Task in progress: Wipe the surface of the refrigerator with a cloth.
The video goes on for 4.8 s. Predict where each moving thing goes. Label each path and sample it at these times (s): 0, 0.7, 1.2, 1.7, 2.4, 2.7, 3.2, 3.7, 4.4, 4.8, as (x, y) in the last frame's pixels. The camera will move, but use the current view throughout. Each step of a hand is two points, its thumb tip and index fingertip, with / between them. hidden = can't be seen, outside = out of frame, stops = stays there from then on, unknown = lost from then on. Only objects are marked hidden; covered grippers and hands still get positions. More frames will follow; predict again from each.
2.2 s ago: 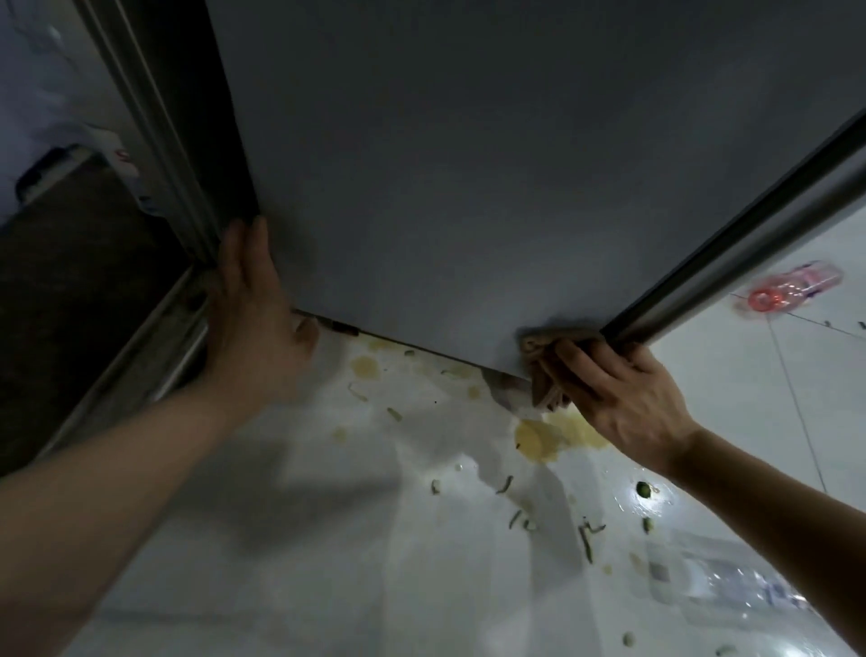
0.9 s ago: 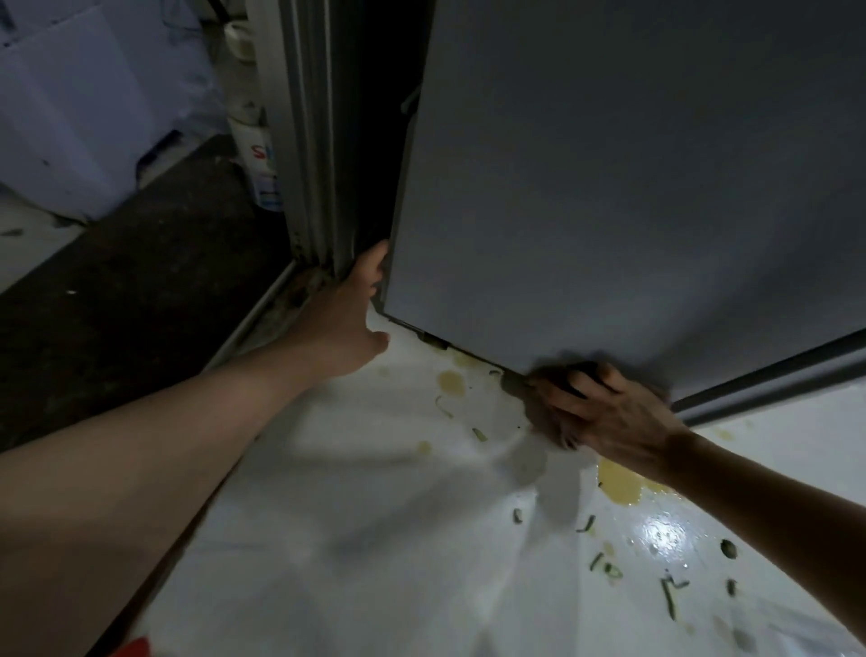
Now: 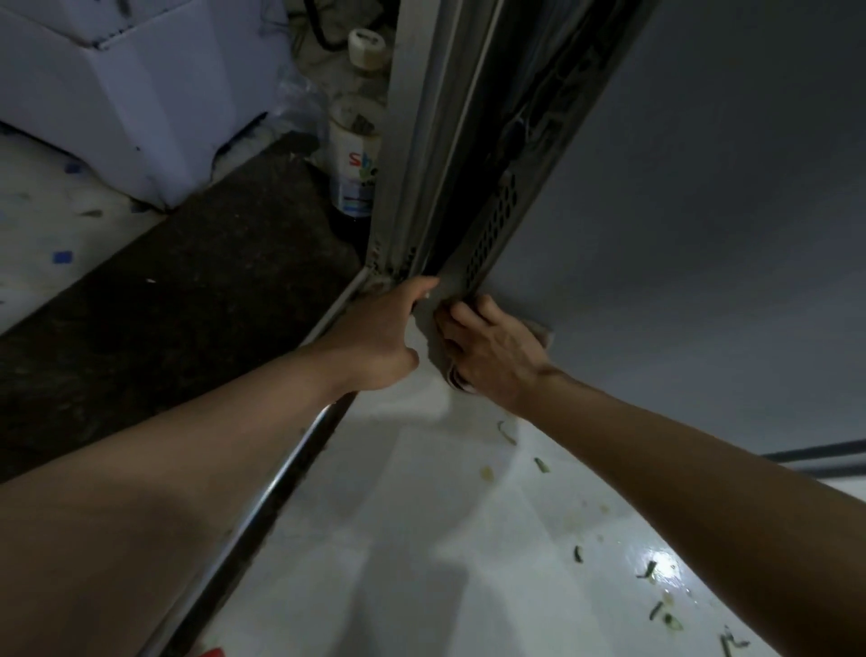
brown cloth: (463, 363) (644, 448) (641, 430) (739, 537) (683, 476) (719, 471) outside outside hidden hidden
left hand: (413, 352)/(434, 268) (477, 369)/(479, 288) (561, 383)/(617, 340) (643, 413)/(716, 408) (705, 411)/(788, 416) (799, 423)/outside outside unknown
right hand: (454, 355)/(441, 325) (696, 511)/(657, 474) (655, 478)/(608, 452) (770, 556)/(766, 500) (695, 464)/(755, 477) (762, 462)/(803, 472) outside unknown

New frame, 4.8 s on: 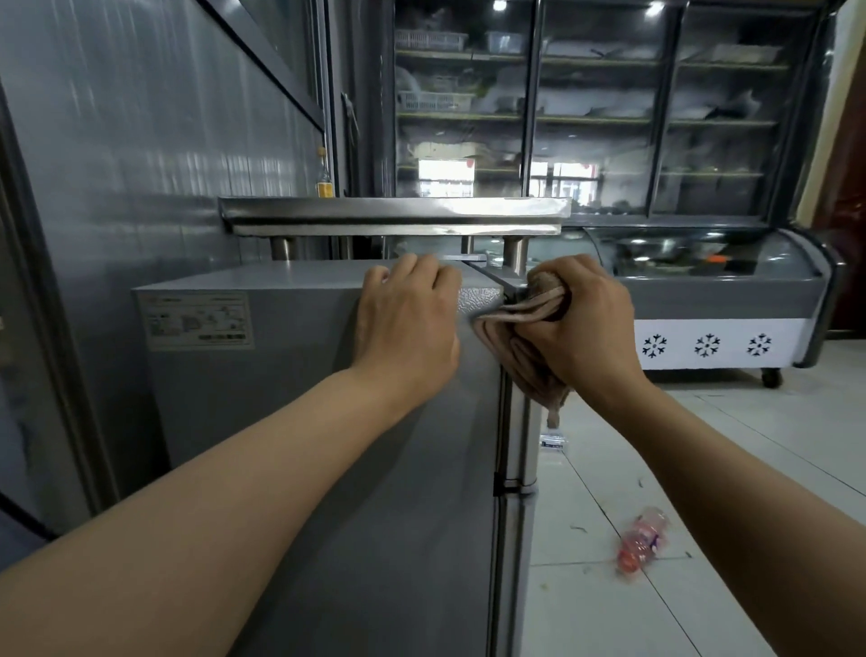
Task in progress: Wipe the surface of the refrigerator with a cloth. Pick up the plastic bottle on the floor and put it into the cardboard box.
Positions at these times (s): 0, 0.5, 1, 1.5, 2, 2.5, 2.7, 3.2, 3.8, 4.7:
brown cloth: (524, 339) (538, 329) (628, 264) (702, 80) (595, 114) (506, 153) (492, 194) (502, 192) (502, 192) hidden
left hand: (448, 317)/(451, 282) (446, 311)/(441, 298) (453, 286)/(463, 273) (548, 37)/(545, 60) (507, 75)/(504, 82) (468, 133)/(465, 131) (463, 152)/(459, 150) (458, 126)/(450, 122) (343, 115)/(312, 145) unknown
right hand: (509, 307)/(530, 282) (523, 284)/(529, 279) (636, 222)/(596, 192) (729, 7)/(667, 18) (610, 70)/(577, 71) (514, 136)/(509, 121) (505, 178)/(497, 167) (502, 141)/(486, 126) (529, 138)/(441, 147) outside

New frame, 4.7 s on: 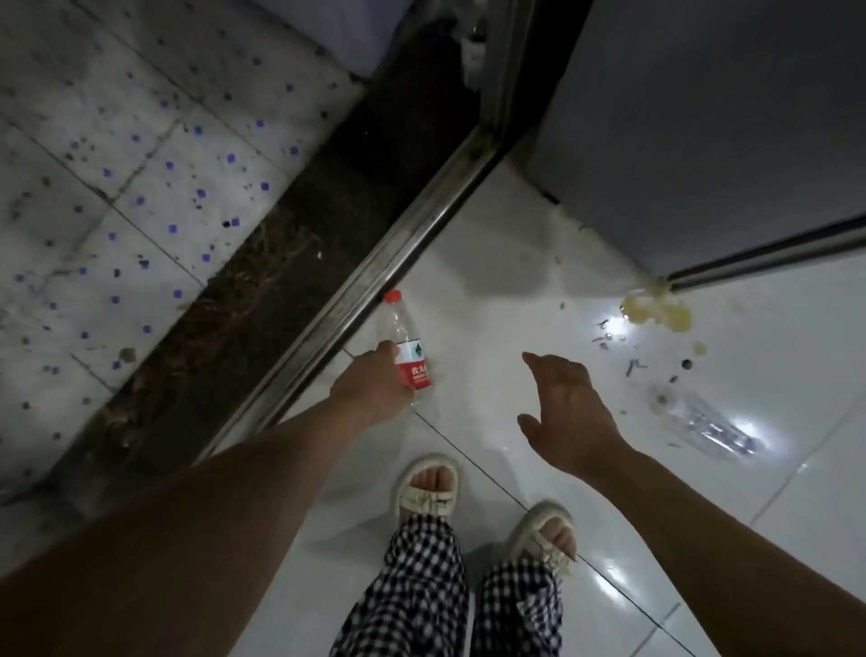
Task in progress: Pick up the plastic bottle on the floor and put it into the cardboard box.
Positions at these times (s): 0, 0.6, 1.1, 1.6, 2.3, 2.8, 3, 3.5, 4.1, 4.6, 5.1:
water bottle with red cap and red-white label: (407, 352) (408, 346) (572, 369) (620, 394) outside outside outside outside outside outside outside
clear bottle with white cap and blue label: (710, 425) (710, 425) (710, 425) (698, 427) outside outside outside outside outside outside outside
left hand: (417, 389)/(396, 350) (432, 366)/(395, 351) (578, 404)/(552, 367) (614, 424)/(605, 385) outside outside outside outside outside outside outside
right hand: (519, 412)/(529, 347) (504, 393)/(518, 352) (669, 443)/(702, 413) (715, 445)/(732, 422) outside outside outside outside outside outside outside

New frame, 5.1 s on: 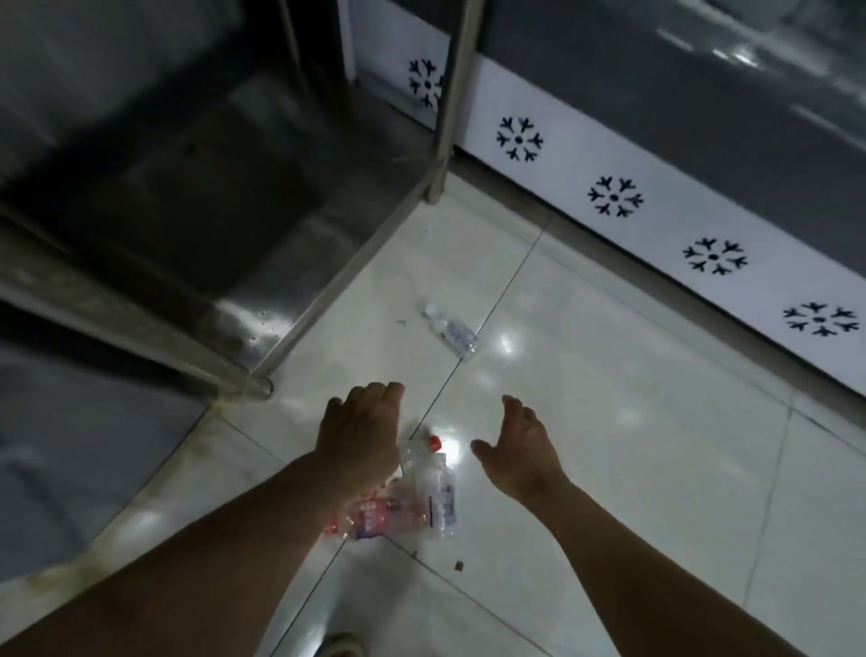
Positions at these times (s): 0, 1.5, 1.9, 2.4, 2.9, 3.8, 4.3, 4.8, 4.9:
clear bottle with white cap and blue label: (441, 499) (441, 499) (441, 499) (441, 499) (452, 494) (503, 586) hidden hidden hidden
clear bottle with white cap and blue label: (452, 332) (452, 332) (451, 326) (435, 382) (428, 403) (446, 377) hidden hidden hidden
left hand: (389, 433)/(401, 379) (467, 414)/(425, 409) (454, 451)/(418, 456) (453, 485)/(420, 490) (451, 483)/(428, 479) (475, 539)/(409, 592) unknown
right hand: (476, 437)/(505, 395) (491, 334)/(478, 309) (459, 349)/(453, 306) (455, 397)/(431, 363) (449, 418)/(426, 389) (503, 412)/(426, 342) unknown

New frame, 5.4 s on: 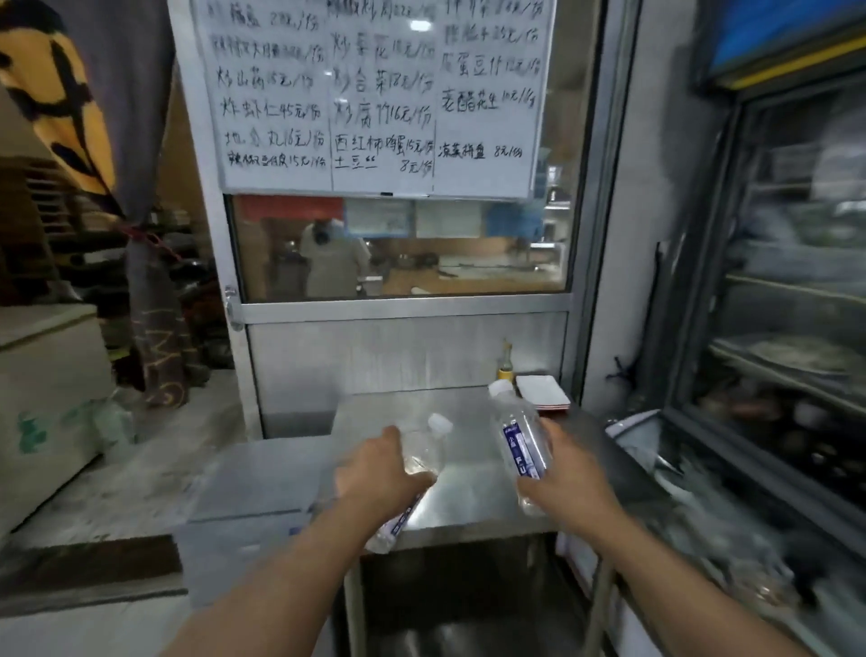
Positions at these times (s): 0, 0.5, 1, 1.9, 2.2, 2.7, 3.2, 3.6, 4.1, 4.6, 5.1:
clear bottle with white cap and blue label: (410, 474) (561, 602) hidden hidden hidden hidden hidden hidden hidden hidden hidden
clear bottle with white cap and blue label: (521, 444) outside hidden hidden hidden hidden hidden hidden hidden hidden hidden
left hand: (433, 468)/(398, 440) (602, 593)/(567, 530) unknown
right hand: (514, 480)/(529, 421) outside/(832, 652) unknown

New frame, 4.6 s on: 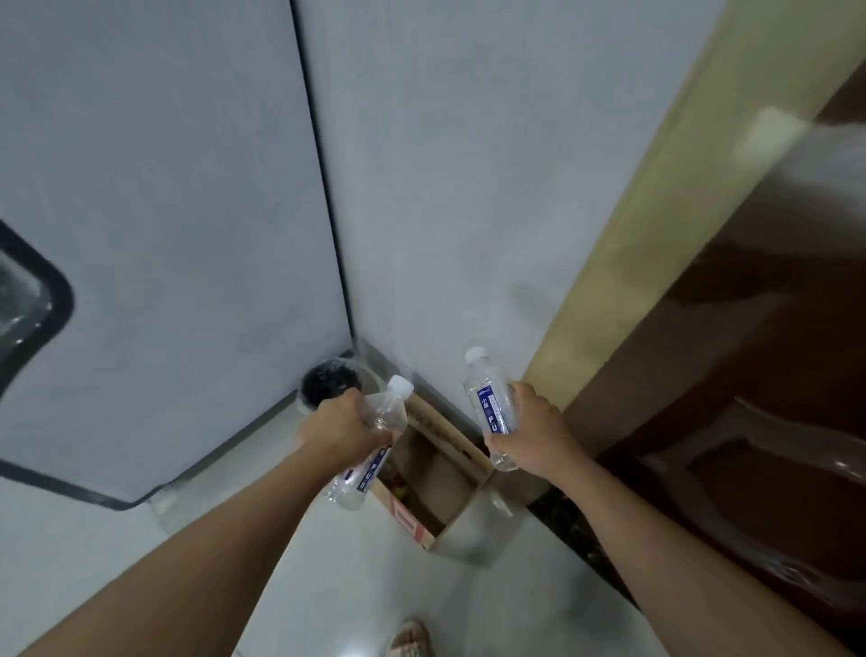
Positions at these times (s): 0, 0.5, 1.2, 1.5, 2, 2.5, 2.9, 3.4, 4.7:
clear bottle with white cap and blue label: (369, 442) (390, 437) (424, 478) (423, 490) (446, 487) (446, 487) (446, 487) hidden hidden
clear bottle with white cap and blue label: (491, 406) (458, 391) (444, 450) (445, 466) (443, 455) (443, 455) (443, 455) hidden hidden
left hand: (397, 426)/(366, 413) (402, 414)/(374, 421) (426, 462)/(405, 471) (424, 477)/(402, 484) (428, 472)/(407, 474) (415, 446)/(394, 439) (397, 431)/(363, 416) (259, 544)/(187, 531) unknown
right hand: (485, 439)/(506, 387) (453, 415)/(463, 377) (446, 470)/(446, 437) (448, 486)/(448, 451) (447, 482)/(443, 450) (437, 444)/(426, 412) (430, 430)/(404, 387) (312, 499)/(268, 444) unknown

